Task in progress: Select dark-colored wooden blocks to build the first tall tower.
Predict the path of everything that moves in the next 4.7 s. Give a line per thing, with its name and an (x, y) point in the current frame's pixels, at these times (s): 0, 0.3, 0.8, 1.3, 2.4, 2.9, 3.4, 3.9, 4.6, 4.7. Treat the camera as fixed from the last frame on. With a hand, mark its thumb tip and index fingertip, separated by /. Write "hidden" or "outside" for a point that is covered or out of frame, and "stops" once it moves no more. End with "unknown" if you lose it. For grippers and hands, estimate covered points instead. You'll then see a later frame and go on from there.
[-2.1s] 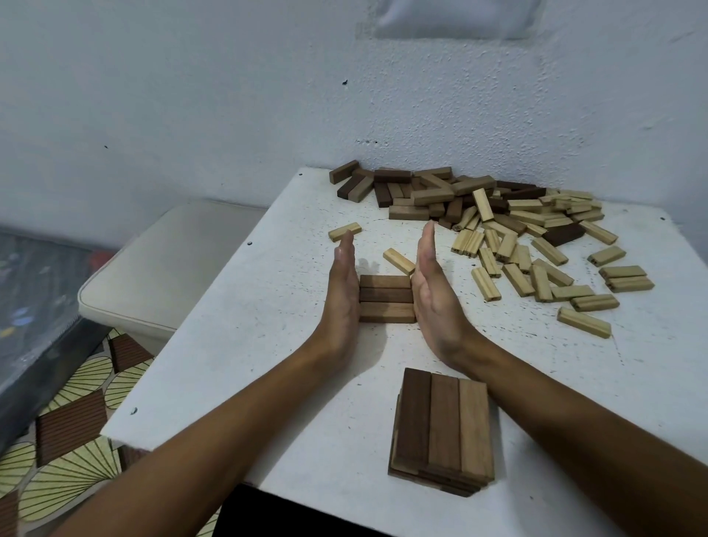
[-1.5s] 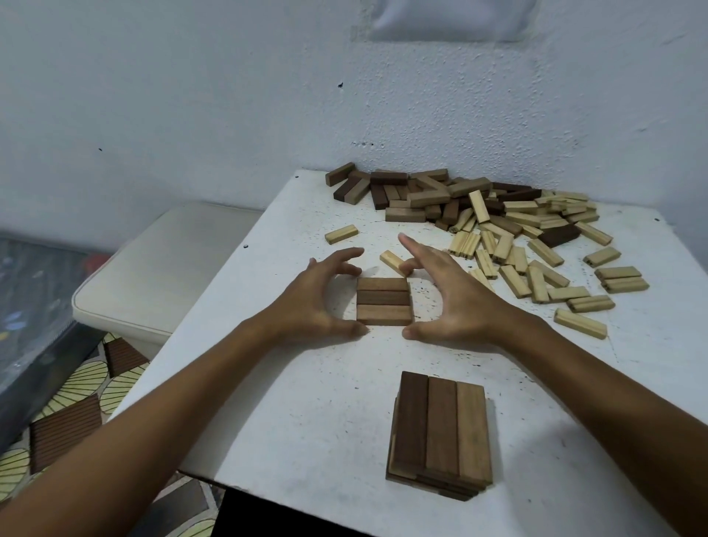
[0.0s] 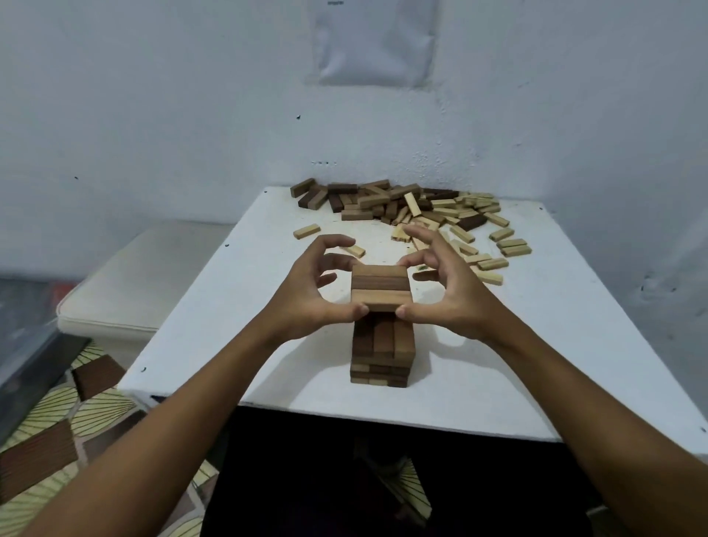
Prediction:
row of three brown wooden blocks: (382, 287) (386, 309) (386, 318) (384, 320) (385, 332) stops
light brown wooden block: (374, 200) (374, 200) (374, 200) (374, 200) (374, 200) (374, 200) (371, 199) (348, 212) (340, 230) (339, 228)
left hand: (367, 311)/(354, 248) (372, 338)/(359, 270) (372, 348)/(363, 280) (372, 349)/(365, 282) (363, 234)/(360, 226) (361, 213)/(360, 193) (360, 205)/(363, 199) (340, 220)/(342, 214) (338, 230)/(336, 232) (339, 227)/(336, 228)
right hand: (395, 314)/(399, 231) (401, 340)/(408, 254) (401, 350)/(406, 263) (399, 353)/(405, 265) (392, 230)/(388, 215) (378, 213)/(382, 186) (373, 209)/(381, 193) (376, 212)/(380, 212) (376, 214)/(373, 212) (378, 217)/(373, 213)

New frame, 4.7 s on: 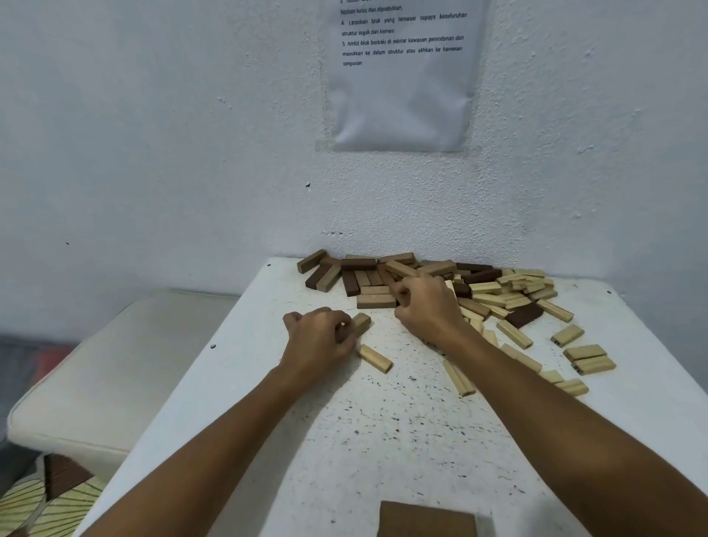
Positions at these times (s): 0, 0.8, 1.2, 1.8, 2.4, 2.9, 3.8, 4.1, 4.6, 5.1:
light brown wooden block: (354, 327) (347, 438) (366, 452) (373, 428) (376, 402) (375, 399) (381, 405) (384, 414) stops
pair of brown wooden blocks: (400, 292) (403, 432) (402, 442) (407, 426) (403, 408) (401, 406) (407, 415) (414, 414) stops
left hand: (354, 325)/(351, 325) (365, 450)/(354, 431) (365, 470)/(368, 429) (392, 451)/(387, 404) (386, 428)/(386, 397) (410, 440)/(390, 399) (395, 447)/(397, 404) (403, 446)/(402, 390) (402, 443)/(398, 368) (410, 450)/(393, 378)
right hand: (403, 309)/(396, 302) (407, 456)/(383, 422) (418, 455)/(390, 409) (415, 443)/(402, 399) (411, 432)/(402, 392) (420, 409)/(403, 399) (426, 412)/(413, 395) (435, 410)/(412, 386) (418, 448)/(411, 361) (412, 453)/(404, 357)

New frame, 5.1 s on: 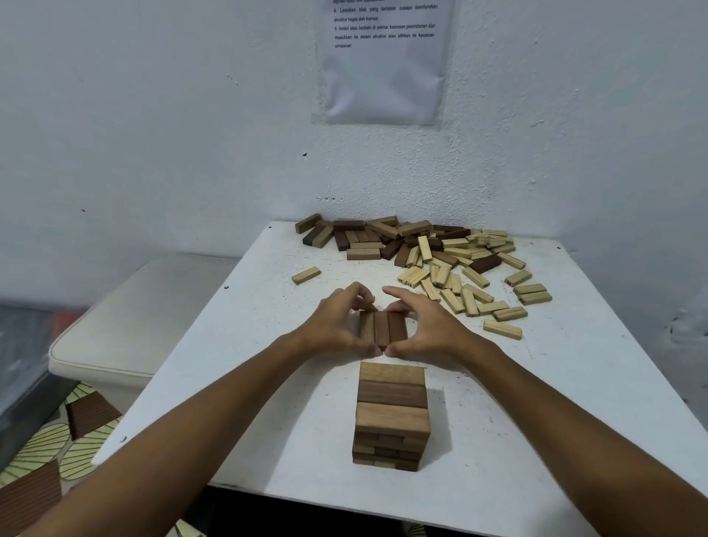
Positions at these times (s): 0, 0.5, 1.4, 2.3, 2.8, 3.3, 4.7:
light brown wooden block: (366, 328) (369, 298) (370, 379) (371, 385) (371, 375) stops
pair of brown wooden blocks: (389, 329) (397, 300) (406, 384) (407, 390) (407, 380) stops
left hand: (386, 351)/(374, 302) (381, 325)/(370, 272) (389, 419)/(380, 351) (388, 439)/(380, 346) (360, 469)/(353, 374) (369, 465)/(369, 374) (394, 473)/(367, 335)
right hand: (387, 353)/(383, 287) (390, 329)/(385, 258) (397, 422)/(390, 322) (402, 414)/(403, 311) (413, 479)/(438, 342) (406, 466)/(413, 360) (382, 475)/(436, 334)

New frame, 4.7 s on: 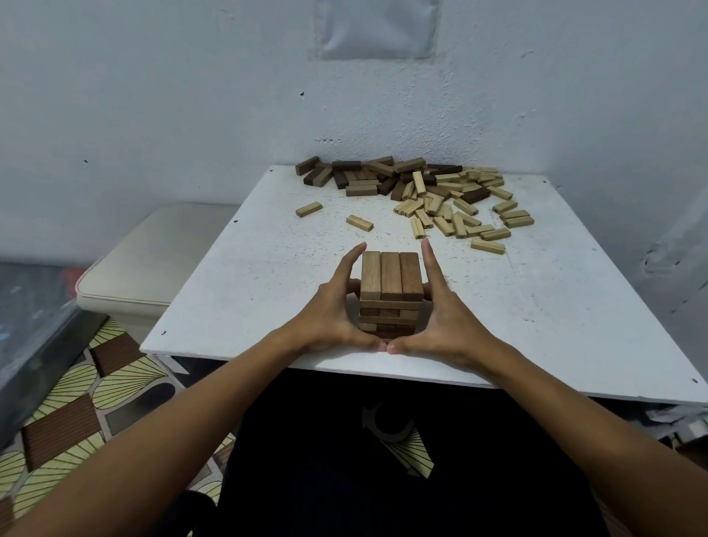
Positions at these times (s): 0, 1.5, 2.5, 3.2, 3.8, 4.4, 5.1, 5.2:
wooden block tower: (391, 306) (263, 267) (231, 269) (226, 267) stops
light brown wooden block: (371, 275) (243, 250) (207, 248) (200, 245) stops
pair of brown wooden blocks: (402, 276) (269, 243) (233, 240) stops
left hand: (391, 342)/(367, 242) (269, 303)/(233, 222) (215, 264)/(191, 228) (178, 228)/(212, 228) (182, 229)/(221, 233) (163, 214)/(175, 216) (403, 209)/(392, 169) (419, 235)/(408, 195)
right hand: (382, 346)/(427, 235) (273, 307)/(277, 211) (239, 292)/(253, 219) (247, 221)/(213, 238) (222, 214)/(221, 227) (262, 211)/(260, 215) (429, 216)/(434, 188) (449, 235)/(455, 209)

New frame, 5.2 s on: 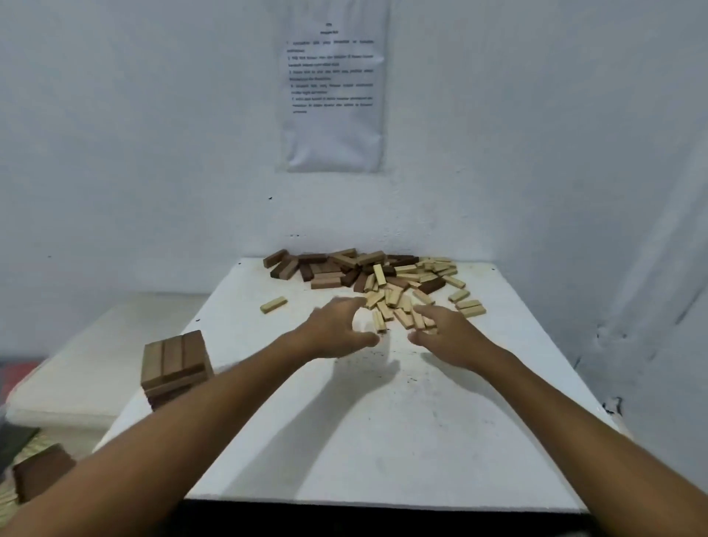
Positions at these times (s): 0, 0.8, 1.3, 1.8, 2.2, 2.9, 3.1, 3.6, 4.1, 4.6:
medium brown wooden block: (361, 281) (364, 275) (354, 296) (357, 298) (340, 359) (341, 366) (342, 366) (341, 370) (324, 411) (320, 412)
dark brown wooden block: (430, 286) (432, 289) (434, 291) (389, 318) (372, 358) (363, 363) (363, 364) (361, 371) (346, 409) (339, 409)
dark brown wooden block: (388, 270) (388, 270) (388, 270) (388, 270) (388, 270) (383, 269) (388, 274) (386, 351) (359, 402) (355, 415)
left hand: (379, 336)/(367, 296) (369, 290)/(371, 273) (359, 305)/(364, 286) (367, 316)/(363, 282) (351, 369)/(351, 337) (372, 385)/(363, 341) (372, 384)/(362, 343) (375, 394)/(361, 352) (355, 453)/(342, 382) (345, 440)/(334, 408)
right hand: (407, 334)/(412, 306) (423, 285)/(424, 285) (423, 296)/(422, 283) (381, 328)/(375, 305) (363, 371)/(356, 343) (389, 276)/(384, 265) (393, 279)/(392, 268) (386, 353)/(377, 334) (358, 414)/(349, 403) (360, 415)/(349, 395)

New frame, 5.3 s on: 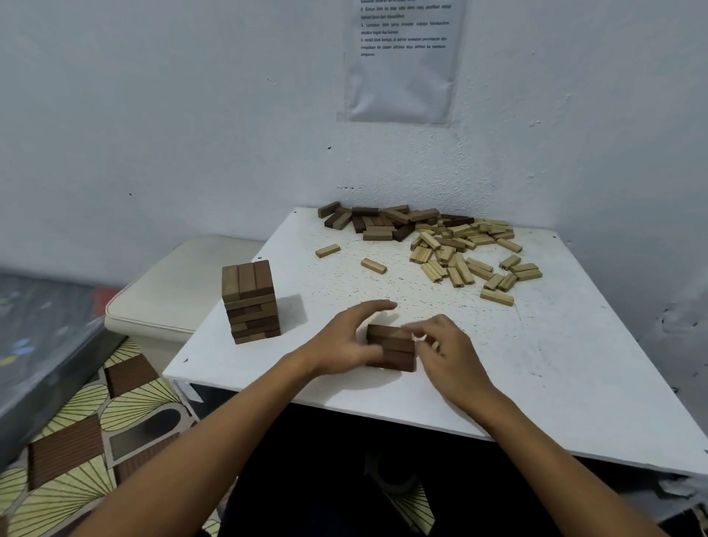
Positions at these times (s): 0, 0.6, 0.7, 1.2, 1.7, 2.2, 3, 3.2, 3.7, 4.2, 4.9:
medium brown wooden block: (389, 332) (389, 333) (390, 332) (390, 333) (391, 333) (392, 333) (283, 224) (249, 235) (243, 259) stops
dark brown wooden block: (394, 345) (389, 345) (390, 345) (390, 345) (391, 345) (392, 345) (285, 235) (251, 245) (244, 268) stops
dark brown wooden block: (395, 360) (389, 359) (389, 359) (390, 359) (389, 359) (391, 359) (287, 247) (253, 257) (247, 278) stops
left hand: (384, 349)/(399, 306) (353, 293)/(368, 279) (354, 295)/(367, 281) (363, 286)/(371, 281) (375, 372)/(377, 304) (376, 368)/(375, 305) (269, 257)/(255, 207) (238, 269)/(223, 222) (233, 290)/(220, 249) (232, 292)/(224, 251) (285, 234)/(276, 212)
right hand: (417, 337)/(398, 325) (433, 291)/(429, 278) (432, 291)/(429, 277) (423, 295)/(426, 280) (402, 377)/(409, 296) (402, 370)/(409, 295) (301, 259)/(313, 193) (267, 267)/(273, 204) (262, 286)/(261, 228) (261, 287)/(262, 229) (322, 240)/(321, 224)

